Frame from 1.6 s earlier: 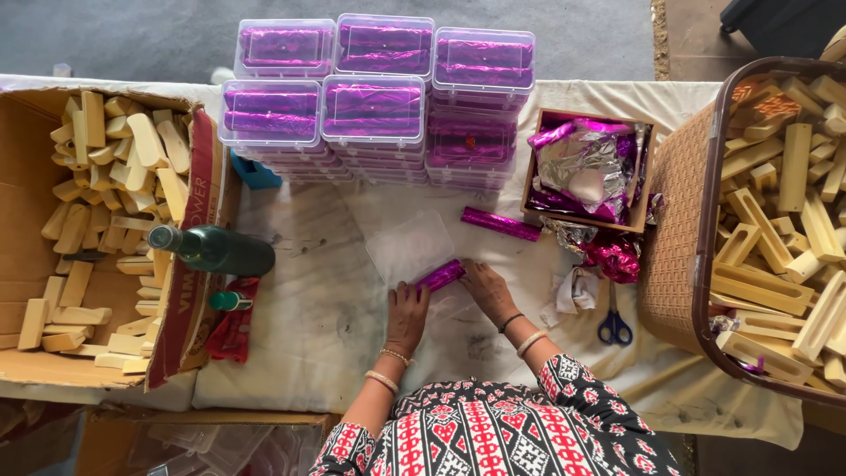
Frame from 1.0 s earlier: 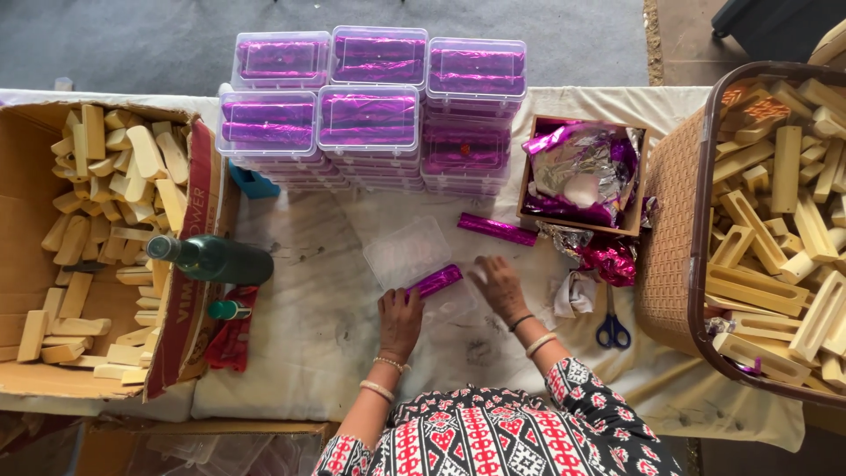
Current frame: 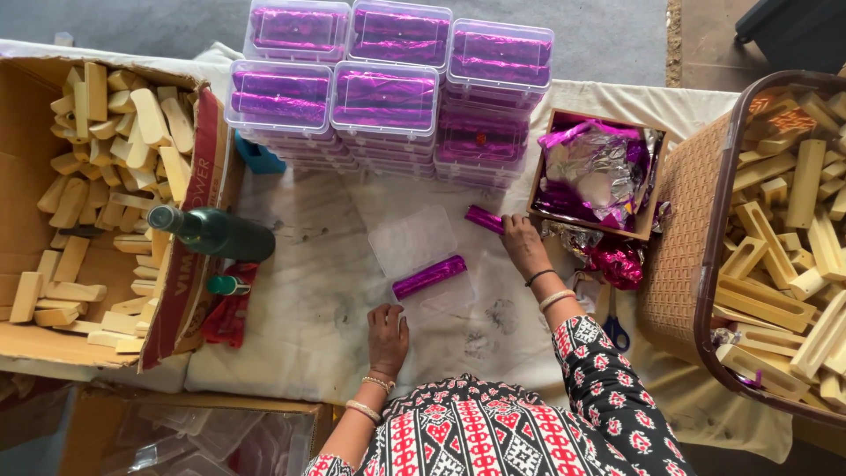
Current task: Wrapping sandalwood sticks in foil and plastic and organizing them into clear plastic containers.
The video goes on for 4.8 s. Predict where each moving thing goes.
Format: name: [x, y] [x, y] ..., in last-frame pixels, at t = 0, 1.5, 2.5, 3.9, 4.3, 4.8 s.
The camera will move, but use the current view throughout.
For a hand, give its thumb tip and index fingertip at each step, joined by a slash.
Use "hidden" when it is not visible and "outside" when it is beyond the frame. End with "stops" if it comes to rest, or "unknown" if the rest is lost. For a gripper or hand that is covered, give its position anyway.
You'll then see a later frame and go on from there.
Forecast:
magenta foil-wrapped stick: [430, 276] [430, 276] [434, 280] [458, 276] [514, 153] [496, 129]
magenta foil-wrapped stick: [494, 222] [431, 302] [446, 298] [461, 297] [508, 178] [491, 152]
clear plastic container with hinged lid: [427, 275] [427, 275] [438, 291] [460, 290] [511, 166] [494, 143]
left hand: [404, 321]/[402, 307] [417, 327]/[416, 314] [426, 322]/[424, 313] [432, 325]/[430, 310] [424, 321]/[418, 296] [424, 322]/[418, 298]
right hand: [501, 236]/[505, 220] [447, 305]/[436, 288] [488, 292]/[483, 286] [498, 298]/[501, 284] [545, 199]/[556, 184] [525, 163]/[539, 160]

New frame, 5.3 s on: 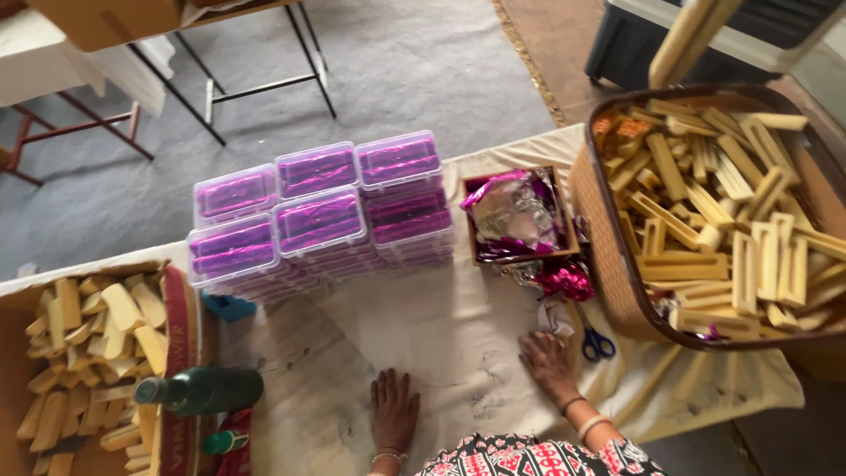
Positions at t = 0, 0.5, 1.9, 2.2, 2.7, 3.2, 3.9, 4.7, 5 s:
small white wiping cloth: [554, 317] [554, 317] [554, 317] [554, 317] [554, 317] [554, 317] [545, 340] [456, 349] [491, 329]
grooved sandalwood stick: hidden hidden [703, 220] [695, 225] [695, 228] [687, 222] [517, 329] [483, 339] [475, 354]
left hand: [418, 394]/[406, 373] [415, 391]/[404, 373] [433, 396]/[435, 391] [439, 390]/[441, 384] [448, 386]/[451, 380] [447, 387]/[450, 383] [496, 361]/[477, 318] [465, 370]/[461, 352] [469, 368]/[465, 349]
right hand: [519, 353]/[521, 337] [567, 348]/[568, 338] [700, 234]/[714, 229] [678, 235]/[695, 226] [681, 234]/[687, 215] [661, 231]/[674, 224] [562, 308]/[559, 311] [483, 361]/[476, 352] [510, 335]/[507, 329]

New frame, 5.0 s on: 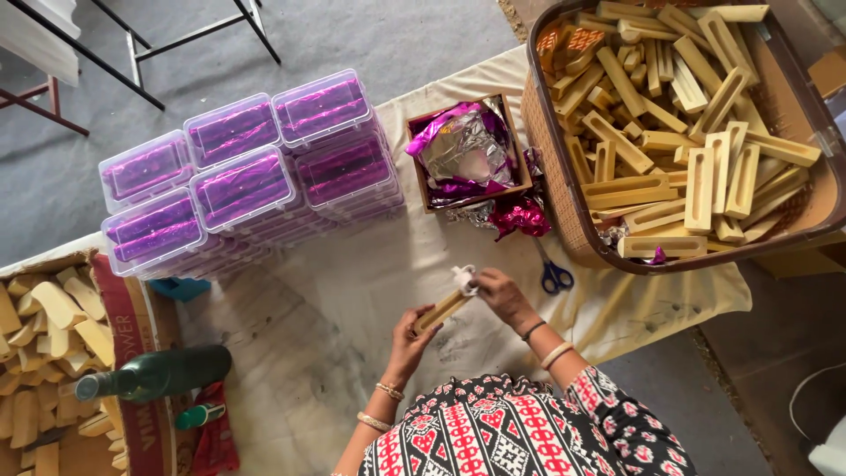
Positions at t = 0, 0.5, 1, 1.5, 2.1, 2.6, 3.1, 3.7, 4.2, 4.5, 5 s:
small white wiping cloth: [464, 280] [458, 343] [505, 287] [500, 293] [502, 300] [502, 298] [502, 291] [475, 294] [463, 298] [438, 315] [504, 279]
grooved sandalwood stick: [442, 311] [449, 332] [432, 274] hidden hidden hidden hidden [425, 276] stops
grooved sandalwood stick: hidden hidden hidden hidden hidden hidden [578, 134] [439, 296] [434, 308] [446, 305] [433, 313]
left hand: [436, 325]/[431, 307] [446, 336]/[446, 329] [420, 300]/[425, 290] [463, 260]/[469, 253] [597, 135]/[609, 119] [596, 150]/[602, 141] [597, 142]/[597, 130] [409, 295]/[423, 292] [412, 312]/[418, 305] [413, 316]/[416, 313] [410, 309]/[400, 293]
right hand: [475, 288]/[472, 282] [452, 319]/[457, 329] [512, 286]/[515, 270] [511, 294]/[515, 274] [514, 298]/[518, 279] [515, 298]/[519, 279] [516, 296]/[514, 278] [485, 304]/[484, 295] [456, 308]/[445, 296] [454, 310]/[441, 298] [489, 289]/[484, 269]

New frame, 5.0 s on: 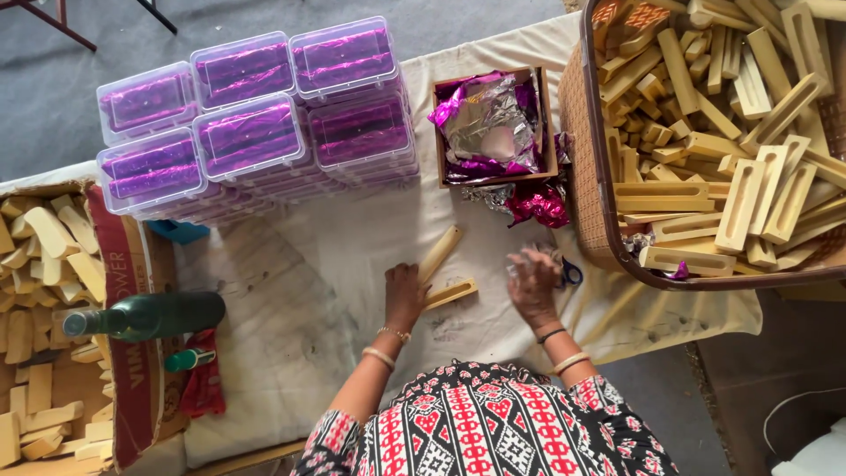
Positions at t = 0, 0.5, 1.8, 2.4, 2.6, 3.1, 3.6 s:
grooved sandalwood stick: [439, 255] [446, 293] [444, 298] [442, 295] [439, 284] [432, 274] [471, 256]
grooved sandalwood stick: [449, 294] hidden [444, 307] [443, 302] [443, 290] [439, 282] [438, 275]
left hand: [426, 286]/[417, 269] [424, 314]/[420, 296] [420, 317]/[414, 294] [421, 310]/[413, 294] [418, 296]/[411, 282] [418, 286]/[412, 267] [416, 292]/[410, 276]
right hand: [512, 277]/[511, 256] [488, 282]/[485, 269] [470, 308]/[466, 286] [471, 299]/[468, 277] [468, 284]/[470, 268] [468, 278]/[466, 262] [499, 276]/[507, 260]

